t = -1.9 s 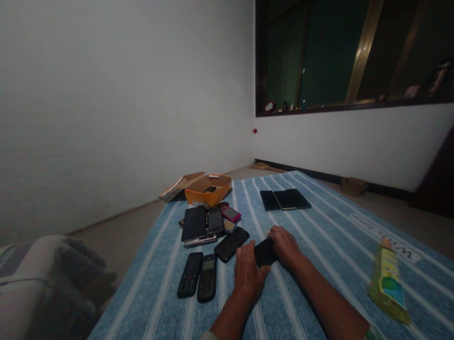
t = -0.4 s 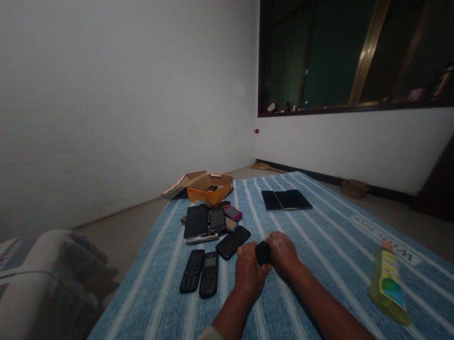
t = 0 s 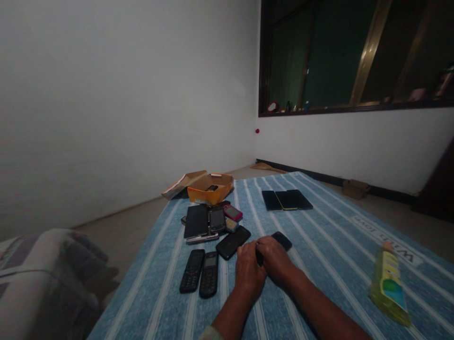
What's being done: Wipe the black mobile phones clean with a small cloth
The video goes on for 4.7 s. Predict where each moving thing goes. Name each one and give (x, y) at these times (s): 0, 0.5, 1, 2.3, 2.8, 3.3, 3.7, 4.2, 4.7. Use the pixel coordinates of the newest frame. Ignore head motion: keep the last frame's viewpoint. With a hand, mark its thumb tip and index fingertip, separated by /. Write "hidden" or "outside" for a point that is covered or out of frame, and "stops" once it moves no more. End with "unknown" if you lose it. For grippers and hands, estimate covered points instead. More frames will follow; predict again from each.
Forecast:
black smartphone: (274, 246) (268, 250) (269, 250) (269, 249) (269, 249) (272, 244) (266, 250) stops
small white cloth: hidden (272, 234) (277, 236) (280, 239) (280, 241) (274, 239) (270, 238) (264, 237) (274, 236)
right hand: (261, 250)/(255, 253) (274, 240)/(270, 244) (282, 244)/(277, 246) (283, 246)/(279, 248) (283, 248)/(278, 250) (256, 253)/(250, 256) (270, 242)/(263, 244) (269, 244)/(261, 245) (277, 244)/(272, 246)

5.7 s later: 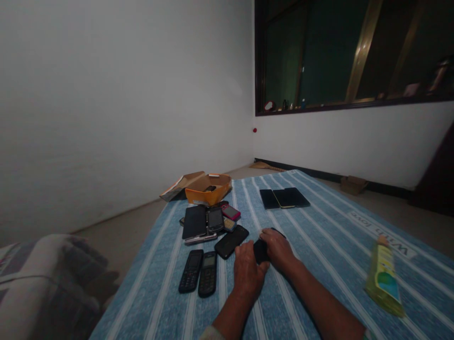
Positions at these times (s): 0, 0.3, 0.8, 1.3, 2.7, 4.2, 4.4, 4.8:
small white cloth: (261, 234) (270, 232) (267, 243) (271, 240) (266, 237) (270, 247) (268, 241) (265, 239)
left hand: (261, 262)/(255, 242) (262, 262)/(254, 243) (262, 262)/(253, 243) (264, 262)/(258, 251) (271, 274)/(268, 258) (281, 280)/(267, 237) (278, 278)/(265, 235) (277, 276)/(262, 234)
right hand: (267, 241)/(259, 242) (274, 240)/(267, 237) (271, 253)/(263, 245) (275, 252)/(265, 242) (275, 245)/(262, 240) (275, 259)/(268, 261) (268, 251)/(259, 250) (266, 248)/(258, 249)

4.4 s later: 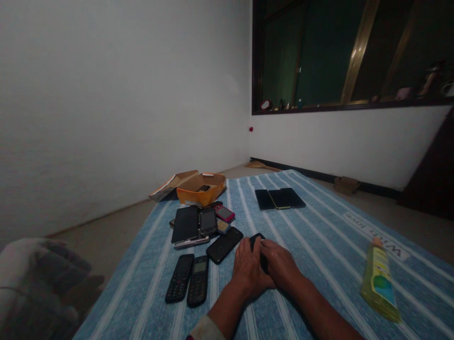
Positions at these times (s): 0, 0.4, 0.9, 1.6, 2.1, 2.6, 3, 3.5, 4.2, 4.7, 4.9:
small white cloth: (262, 244) (260, 242) (266, 252) (260, 247) (264, 249) (266, 248) (266, 249) (270, 249) (272, 252) (260, 253) (270, 249)
left hand: (273, 282)/(260, 238) (272, 281)/(257, 237) (273, 271)/(251, 240) (269, 272)/(250, 243) (269, 272)/(248, 244) (266, 272)/(249, 249) (264, 268)/(247, 249) (265, 270)/(250, 245) (267, 276)/(259, 243) (261, 265)/(257, 247) (269, 268)/(255, 248)
right hand: (263, 254)/(254, 254) (261, 251)/(253, 252) (276, 262)/(269, 263) (266, 255)/(259, 258) (272, 257)/(265, 260) (273, 255)/(266, 258) (272, 257)/(266, 260) (276, 259)/(270, 261) (277, 259)/(272, 259) (265, 261)/(260, 263) (273, 256)/(268, 257)

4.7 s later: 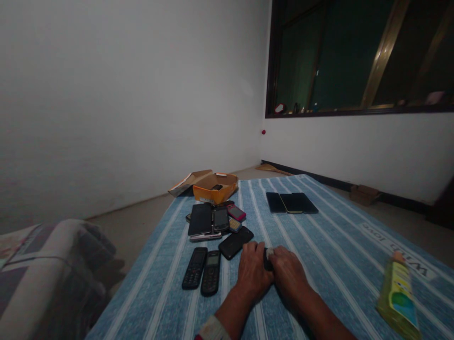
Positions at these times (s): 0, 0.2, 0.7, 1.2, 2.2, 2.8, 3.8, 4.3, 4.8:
small white cloth: (270, 253) (279, 251) (280, 249) (271, 253) (282, 249) (275, 252) stops
left hand: (270, 265)/(266, 247) (277, 269)/(264, 248) (277, 270)/(265, 250) (266, 262)/(259, 245) (261, 258)/(261, 247) (260, 258)/(261, 247) (260, 258)/(262, 247) (260, 257)/(261, 247) (262, 255)/(261, 246)
right hand: (273, 262)/(269, 263) (282, 258)/(277, 258) (283, 256)/(278, 257) (275, 261)/(269, 262) (285, 256)/(279, 258) (280, 259)/(272, 262) stops

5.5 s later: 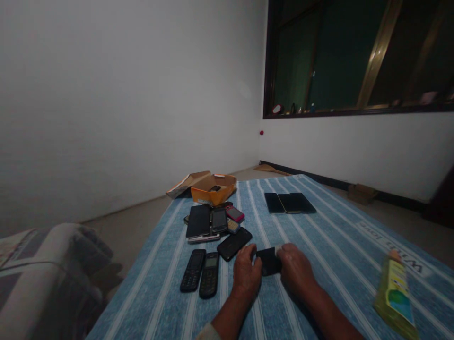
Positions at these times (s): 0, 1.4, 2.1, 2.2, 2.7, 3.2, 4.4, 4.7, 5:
small white cloth: (277, 251) (276, 252) (275, 252) (272, 254) (275, 252) (277, 251) (270, 254) (266, 255) (265, 259)
left hand: (257, 260)/(258, 246) (257, 257)/(258, 246) (256, 258)/(259, 253) (256, 258)/(259, 256) (255, 257)/(257, 263) stops
right hand: (284, 259)/(277, 261) (284, 259)/(275, 261) (282, 260)/(275, 262) (279, 263)/(271, 264) (283, 260)/(275, 263) (284, 258)/(276, 261) (278, 261)/(270, 266) (276, 262)/(267, 267) (275, 264)/(265, 269)

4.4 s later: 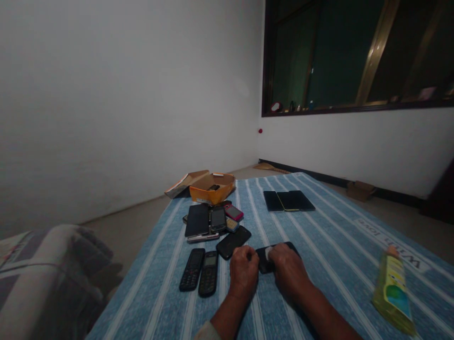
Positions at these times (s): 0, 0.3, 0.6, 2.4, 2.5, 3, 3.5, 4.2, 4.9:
small white cloth: (269, 252) (265, 253) (264, 257) (262, 261) (262, 261) (259, 263) (261, 267) (264, 262) (283, 247)
right hand: (277, 259)/(269, 264) (275, 260)/(266, 265) (274, 262)/(264, 266) (270, 273)/(260, 275) (270, 271)/(262, 278) (264, 272)/(256, 277) (268, 268)/(262, 272) (266, 264)/(264, 268) (289, 249)/(283, 254)

